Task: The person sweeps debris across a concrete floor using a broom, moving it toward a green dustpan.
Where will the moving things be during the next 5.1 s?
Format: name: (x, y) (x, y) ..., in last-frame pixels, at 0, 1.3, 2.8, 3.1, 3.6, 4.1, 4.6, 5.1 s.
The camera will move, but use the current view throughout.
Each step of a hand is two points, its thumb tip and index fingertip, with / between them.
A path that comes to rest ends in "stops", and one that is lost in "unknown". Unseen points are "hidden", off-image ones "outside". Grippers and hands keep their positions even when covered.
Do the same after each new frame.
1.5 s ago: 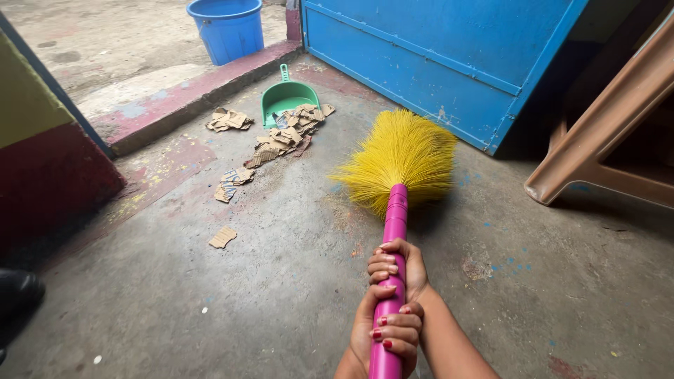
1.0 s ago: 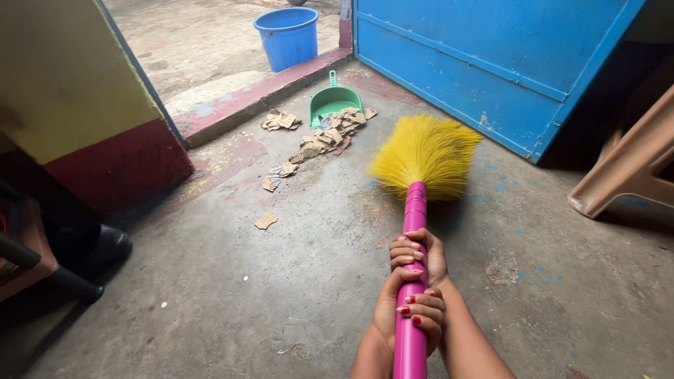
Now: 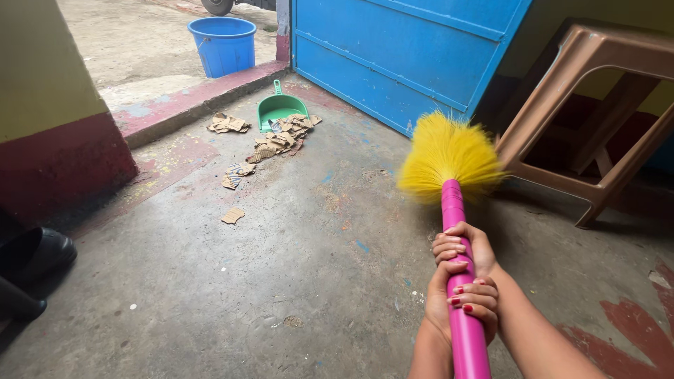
yellow broom with pink handle: (453, 204) (417, 227) (405, 198) (416, 235) (311, 215) (377, 195) (405, 234) (304, 229)
left hand: (458, 261)/(468, 282) (420, 264)/(431, 284) (412, 253)/(420, 273) (427, 277)/(434, 297) (318, 259)/(327, 278) (390, 249)/(397, 266) (414, 276)/(420, 296) (310, 283)/(320, 303)
right hand: (451, 230)/(456, 237) (411, 235)/(422, 243) (409, 217)/(411, 223) (421, 247)/(423, 255) (317, 230)/(319, 236) (384, 209)/(384, 216) (408, 243)/(409, 251) (309, 248)/(309, 255)

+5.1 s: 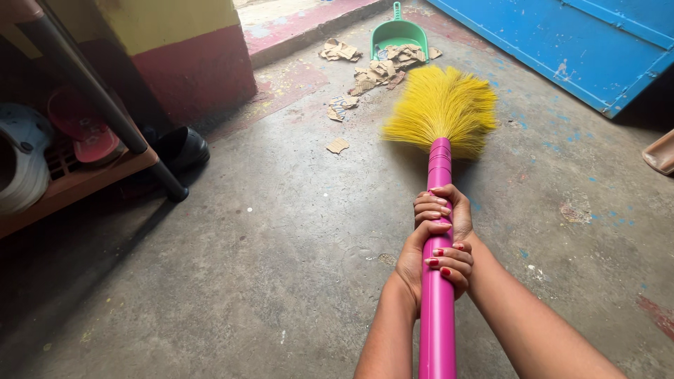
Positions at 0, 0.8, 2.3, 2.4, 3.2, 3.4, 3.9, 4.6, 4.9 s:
yellow broom with pink handle: (439, 166) (566, 193) (525, 148) (531, 148) (527, 175) (468, 272) outside (450, 351) (522, 297)
left hand: (442, 221)/(450, 243) (570, 259)/(576, 282) (546, 203)/(558, 219) (554, 203)/(566, 220) (579, 256)/(584, 270) outside outside outside outside
right hand: (437, 188)/(435, 195) (562, 220)/(562, 227) (509, 171)/(509, 178) (517, 171)/(514, 178) (515, 184)/(509, 193) (440, 269)/(430, 277) outside (479, 378)/(494, 372) (524, 325)/(538, 321)

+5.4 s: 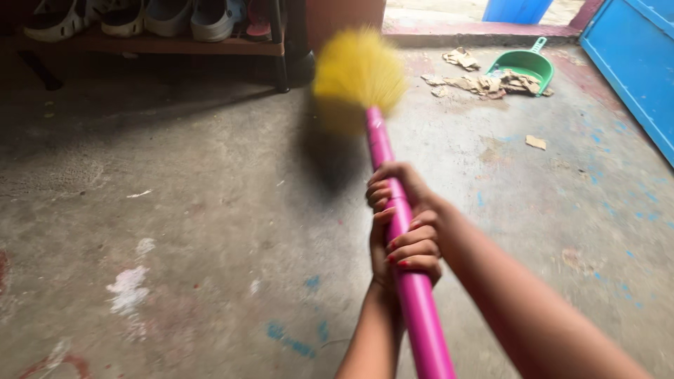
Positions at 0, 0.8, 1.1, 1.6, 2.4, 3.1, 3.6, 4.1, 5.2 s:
yellow broom with pink handle: (379, 139) (450, 130) (442, 129) (319, 306) outside (568, 349) outside (520, 373) outside
left hand: (388, 211)/(405, 227) (472, 176)/(481, 191) (479, 185)/(485, 202) outside outside outside outside outside outside
right hand: (372, 176)/(389, 180) (434, 155)/(447, 162) (420, 157)/(431, 165) (300, 336)/(320, 324) outside (541, 349)/(550, 342) outside outside outside

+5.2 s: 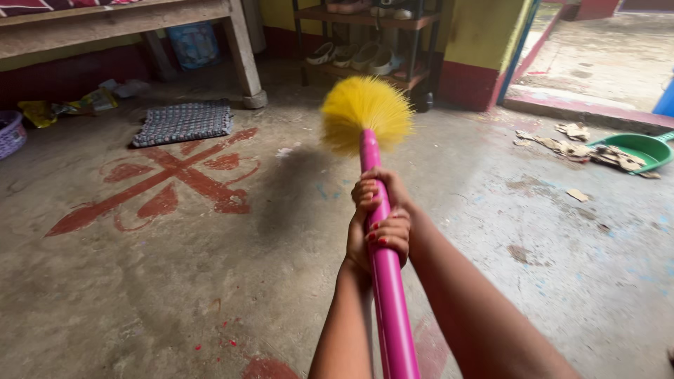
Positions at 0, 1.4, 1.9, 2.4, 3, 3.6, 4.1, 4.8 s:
yellow broom with pink handle: (371, 158) (423, 161) (478, 194) (551, 169) (508, 212) (585, 189) (537, 139) (368, 162)
left hand: (375, 197)/(385, 213) (425, 212)/(432, 229) (482, 249)/(490, 264) (539, 204)/(544, 220) (506, 259)/(512, 278) (585, 216)/(582, 233) (534, 163)/(533, 179) (367, 190)/(377, 202)
right hand: (363, 173)/(374, 181) (411, 194)/(420, 201) (466, 229)/(475, 236) (535, 188)/(539, 196) (494, 239)/(504, 248) (576, 202)/(578, 210) (527, 144)/(533, 154) (359, 183)/(369, 188)

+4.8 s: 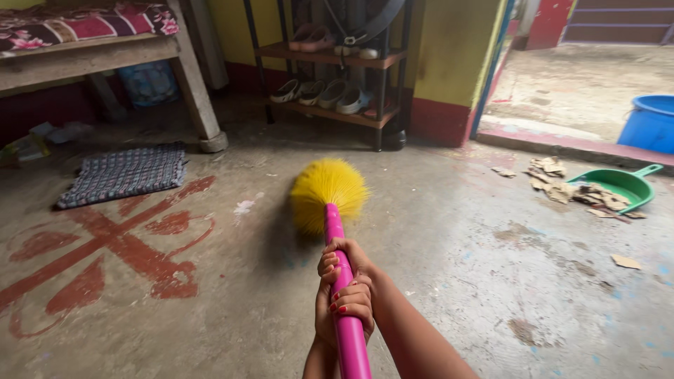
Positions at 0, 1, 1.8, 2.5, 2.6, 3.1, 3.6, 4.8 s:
yellow broom with pink handle: (335, 226) (424, 216) (518, 196) (436, 174) (420, 184) (469, 223) (529, 213) (445, 197)
left hand: (335, 269)/(349, 283) (440, 265)/(449, 280) (523, 226)/(528, 242) (442, 200)/(447, 215) (430, 210)/(437, 223) (477, 273)/(486, 291) (540, 247)/(548, 258) (461, 214)/(450, 212)
right hand: (327, 247)/(339, 252) (419, 245)/(432, 251) (504, 214)/(514, 222) (428, 187)/(437, 194) (414, 196)/(424, 204) (464, 253)/(475, 260) (523, 228)/(531, 237) (448, 199)/(452, 205)

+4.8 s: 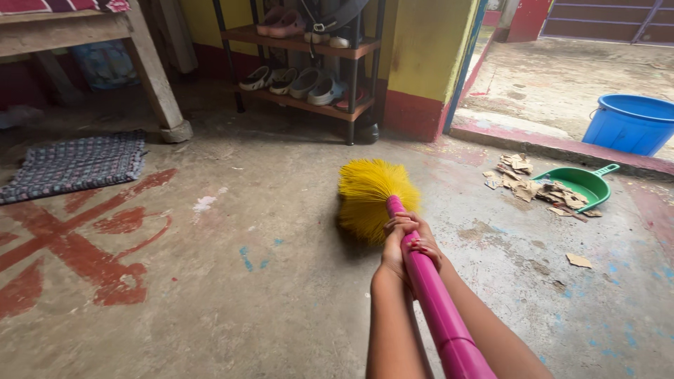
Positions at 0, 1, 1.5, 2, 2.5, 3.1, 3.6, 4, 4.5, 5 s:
yellow broom with pink handle: (397, 211) (359, 170) (246, 223) (392, 210) (466, 191) (234, 179) (183, 219) (242, 215) (324, 196) (399, 192)
left hand: (411, 230)/(400, 227) (365, 202)/(358, 209) (243, 250)/(243, 271) (398, 245)/(394, 256) (466, 223)/(462, 216) (236, 212)/(246, 229) (178, 254)/(187, 272) (248, 253)/(258, 266) (331, 230)/(338, 245) (404, 221)/(409, 237)
right hand: (401, 212)/(405, 218) (357, 178)/(364, 186) (236, 241)/(247, 247) (389, 219)/(396, 227) (463, 199)/(470, 206) (238, 187)/(253, 195) (186, 241)/(198, 244) (242, 237)/(257, 245) (321, 216)/(332, 224) (391, 210)/(402, 220)

